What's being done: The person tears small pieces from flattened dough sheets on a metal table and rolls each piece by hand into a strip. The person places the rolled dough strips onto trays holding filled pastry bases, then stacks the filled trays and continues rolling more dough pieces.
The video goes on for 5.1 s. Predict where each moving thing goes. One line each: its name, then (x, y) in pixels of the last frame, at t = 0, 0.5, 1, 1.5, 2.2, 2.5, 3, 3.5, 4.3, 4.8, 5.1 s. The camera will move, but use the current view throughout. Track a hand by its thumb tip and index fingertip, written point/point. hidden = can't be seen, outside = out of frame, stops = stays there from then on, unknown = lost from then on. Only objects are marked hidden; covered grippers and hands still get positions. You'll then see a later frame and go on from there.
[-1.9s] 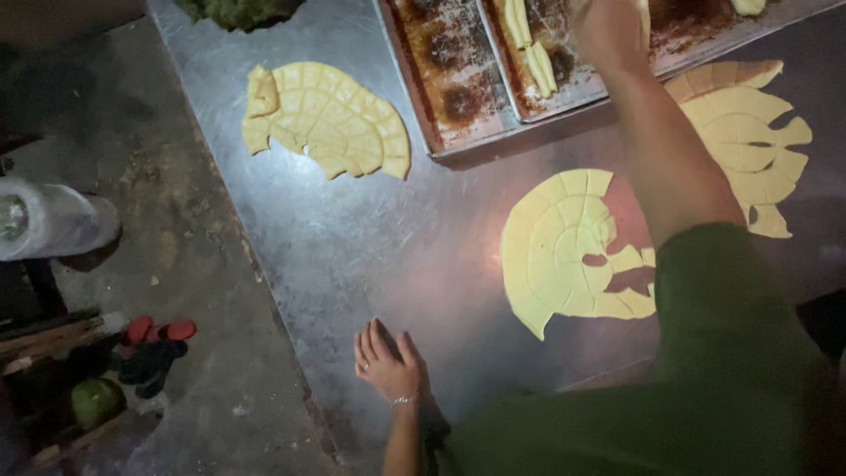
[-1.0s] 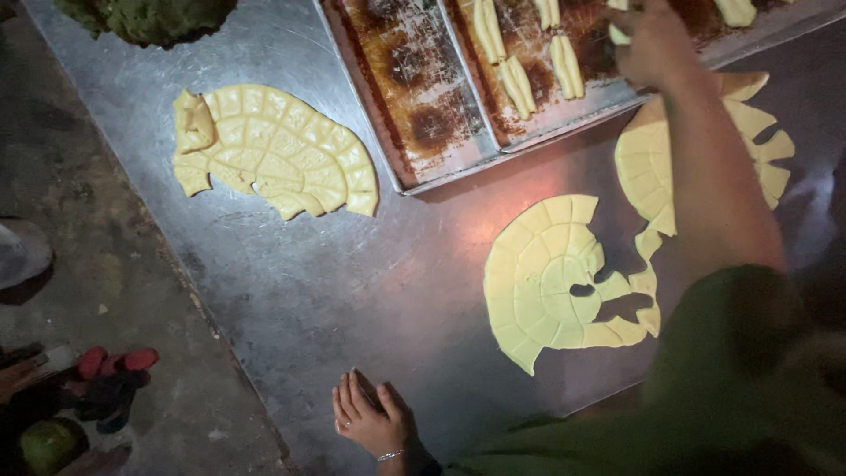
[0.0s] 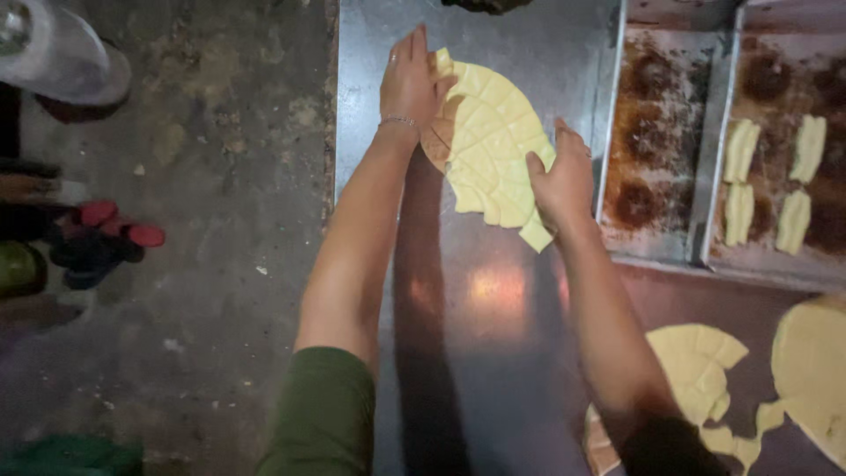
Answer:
scored oval dough sheet: (486, 143) (488, 155) (504, 253) (467, 304) (434, 349) (436, 369) (424, 406) (431, 384) stops
small dough piece: hidden hidden hidden hidden hidden hidden outside outside (523, 461) outside outside
left hand: (461, 76)/(428, 15) (470, 116)/(479, 77) (437, 283)/(392, 223) (379, 455)/(332, 423) (405, 397)/(395, 373) (406, 431)/(402, 417) outside/(391, 469) outside (374, 475)/(377, 452) outside/(473, 450) outside/(500, 456)
right hand: (527, 155)/(557, 118) (508, 169)/(519, 161) (604, 266)/(612, 251) unknown

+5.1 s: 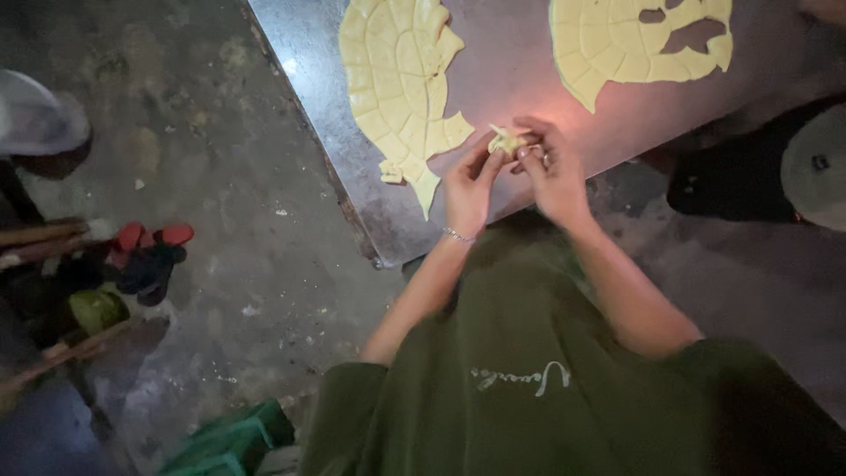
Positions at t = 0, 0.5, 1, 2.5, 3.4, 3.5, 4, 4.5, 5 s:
small dough piece: (508, 143) (539, 112) (536, 122) (469, 218) (506, 142) (508, 145) (520, 160) (514, 163) (510, 166)
left hand: (495, 154)/(499, 139) (524, 120)/(515, 112) (519, 107)/(516, 109) (453, 196)/(463, 207) (510, 179)/(498, 149) (511, 160)/(496, 129) (527, 209)/(517, 170) (461, 224)/(461, 216) (399, 173)/(378, 158)
right hand: (522, 150)/(521, 123) (545, 117)/(542, 98) (523, 137)/(516, 121) (488, 179)/(476, 202) (520, 169)/(519, 152) (516, 148)/(509, 121) (530, 181)/(523, 161) (502, 147)/(515, 127) (487, 140)/(495, 117)

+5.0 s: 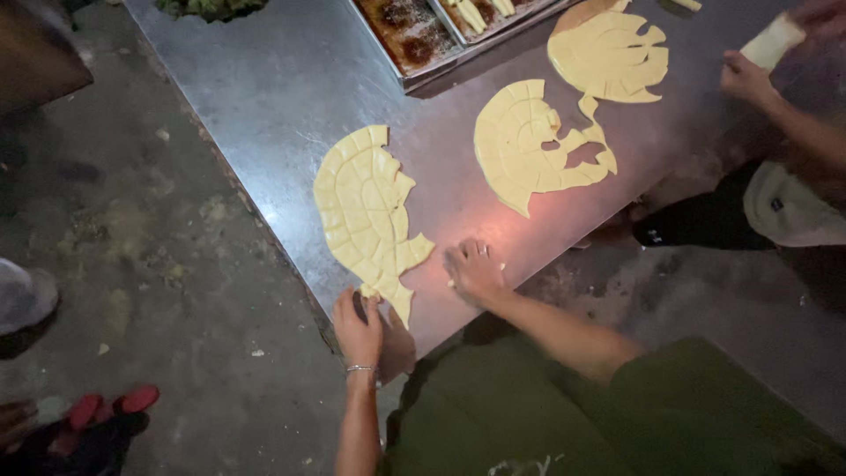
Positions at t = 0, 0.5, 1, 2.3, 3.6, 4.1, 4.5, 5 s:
small dough piece: (468, 276) (463, 274) (459, 218) stops
small dough piece: hidden hidden hidden (450, 264) (455, 261) (460, 263) (450, 303) (456, 290)
left hand: (371, 299)/(351, 289) (401, 294)/(387, 287) (419, 313)/(412, 309) (447, 271)/(437, 259) (421, 280)/(435, 282) (472, 300)/(454, 263) (432, 309)/(430, 302) (436, 248)/(433, 241)
right hand: (443, 258)/(447, 238) (465, 283)/(460, 264) (466, 235)/(465, 214) (459, 269)/(455, 261) (463, 298)/(463, 271) (474, 283)/(461, 258) (435, 285)/(432, 267) (425, 274)/(422, 249)

